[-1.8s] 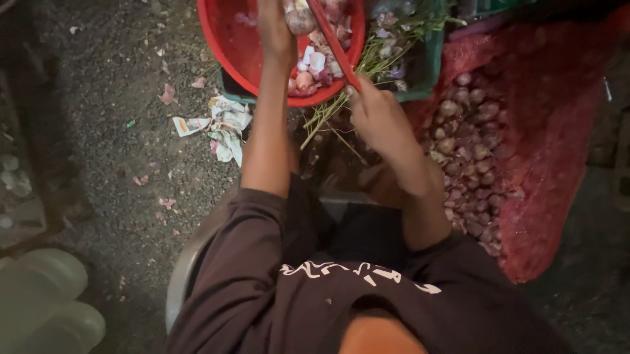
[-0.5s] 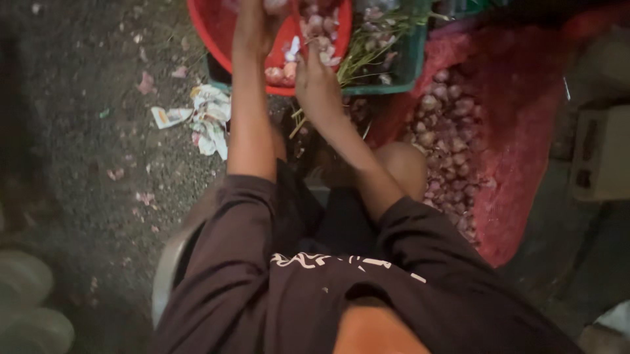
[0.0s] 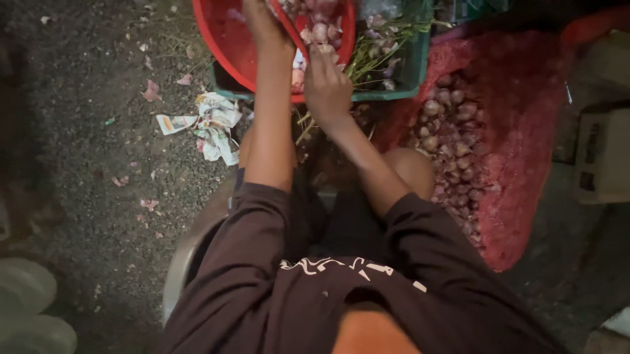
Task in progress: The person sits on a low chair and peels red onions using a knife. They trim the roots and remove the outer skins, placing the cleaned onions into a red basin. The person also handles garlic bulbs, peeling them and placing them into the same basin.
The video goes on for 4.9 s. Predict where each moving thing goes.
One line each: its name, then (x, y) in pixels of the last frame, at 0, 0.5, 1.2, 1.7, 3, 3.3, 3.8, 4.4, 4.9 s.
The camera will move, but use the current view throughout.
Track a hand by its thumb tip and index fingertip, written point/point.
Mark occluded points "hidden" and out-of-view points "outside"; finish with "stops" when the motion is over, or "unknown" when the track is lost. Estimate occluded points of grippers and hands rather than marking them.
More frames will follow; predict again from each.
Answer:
knife with red blade guard: (291, 29) (383, 12) (376, 30) (401, 31) (360, 20) (325, 20) (359, 25) (390, 29) (419, 31)
red onion: hidden hidden (323, 24) (337, 20) (332, 10) (327, 8) (328, 12) (336, 35) (328, 28)
right hand: (310, 63)/(313, 44) (367, 35)/(379, 14) (353, 46)/(355, 31) (378, 41)/(380, 37) (359, 49)/(365, 35) (341, 69)/(346, 44) (339, 50)/(350, 32) (359, 46)/(357, 42) (380, 47)/(391, 50)

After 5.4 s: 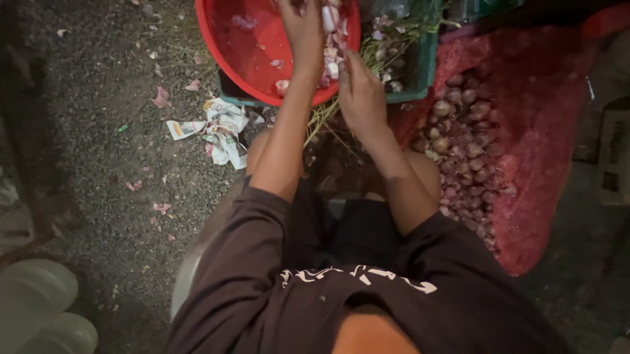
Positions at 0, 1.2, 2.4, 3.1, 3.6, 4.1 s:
knife with red blade guard: (337, 34) (368, 31) (357, 30) (400, 28) (336, 31) (364, 26)
red onion: (328, 19) (332, 46) (335, 43) (329, 40) (322, 29) (317, 33)
left hand: outside (325, 0)/outside (323, 0)/(329, 12) (326, 6)/(331, 12) outside (305, 2)/outside
right hand: (345, 68)/(348, 47) (346, 53)/(349, 49) (347, 54)/(353, 41) (376, 48)/(387, 34) (340, 62)/(343, 52) (363, 54)/(363, 40)

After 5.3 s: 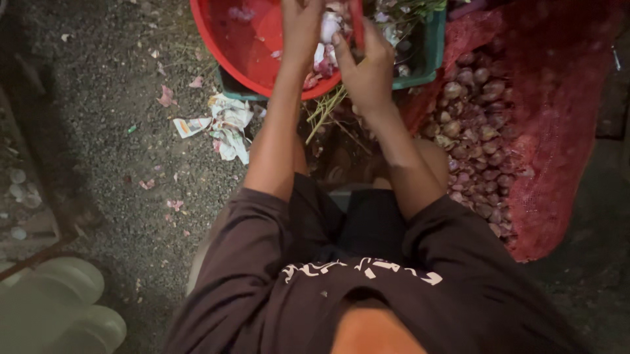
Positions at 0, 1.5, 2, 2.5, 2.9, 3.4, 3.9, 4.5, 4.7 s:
knife with red blade guard: (356, 20) (416, 18) (380, 18) (357, 22) (392, 17) outside outside outside outside
right hand: (340, 36)/(350, 19) (390, 23)/(394, 23) (369, 28)/(364, 24) (351, 40)/(345, 35) (378, 12)/(374, 7) (370, 20)/(375, 14) (365, 23)/(370, 17) (362, 32)/(368, 24) (354, 32)/(360, 26)

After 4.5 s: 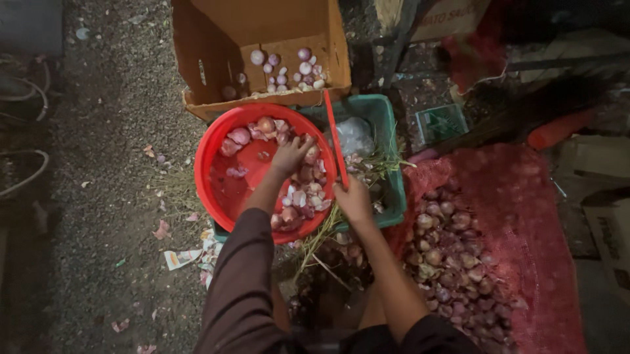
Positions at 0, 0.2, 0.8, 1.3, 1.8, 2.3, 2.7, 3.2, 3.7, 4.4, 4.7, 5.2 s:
knife with red blade guard: (337, 148) (327, 146) (327, 145) (328, 145) (325, 138) (326, 145) (333, 140) (338, 141) (332, 147) (307, 169) (289, 179) (283, 171)
red onion: (311, 154) (312, 152) (305, 173) (294, 188) (313, 178) (315, 175) (312, 169) (311, 175) (317, 173) (294, 170) (287, 165) (289, 170)
left hand: (302, 156)/(312, 138) (306, 157)/(318, 136) (313, 181)/(310, 160) (302, 196)/(299, 181) (303, 164)/(301, 156) (307, 155)/(310, 155) (307, 155)/(303, 156) (327, 169)/(292, 140) (302, 153)/(303, 148) (282, 158)/(288, 153) (267, 157)/(273, 150) (270, 159)/(270, 156)
right hand: (334, 184)/(338, 179) (328, 185)/(333, 180) (323, 182)/(325, 179) (318, 180)/(323, 176) (320, 167)/(317, 166) (317, 179)/(318, 174) (324, 177)/(324, 168) (334, 164)/(330, 169) (320, 178)/(322, 167) (318, 197)/(315, 174) (313, 209)/(309, 186) (312, 211)/(318, 202)

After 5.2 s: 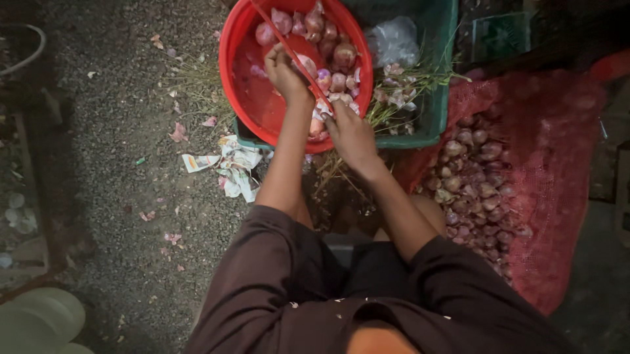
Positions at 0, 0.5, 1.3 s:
knife with red blade guard: (298, 65) (298, 62) (313, 63)
left hand: (281, 51)/(282, 47) (286, 51)/(280, 46) (299, 54)/(288, 53)
right hand: (327, 118)/(335, 109) (330, 123)/(337, 112) (337, 115)/(344, 91)

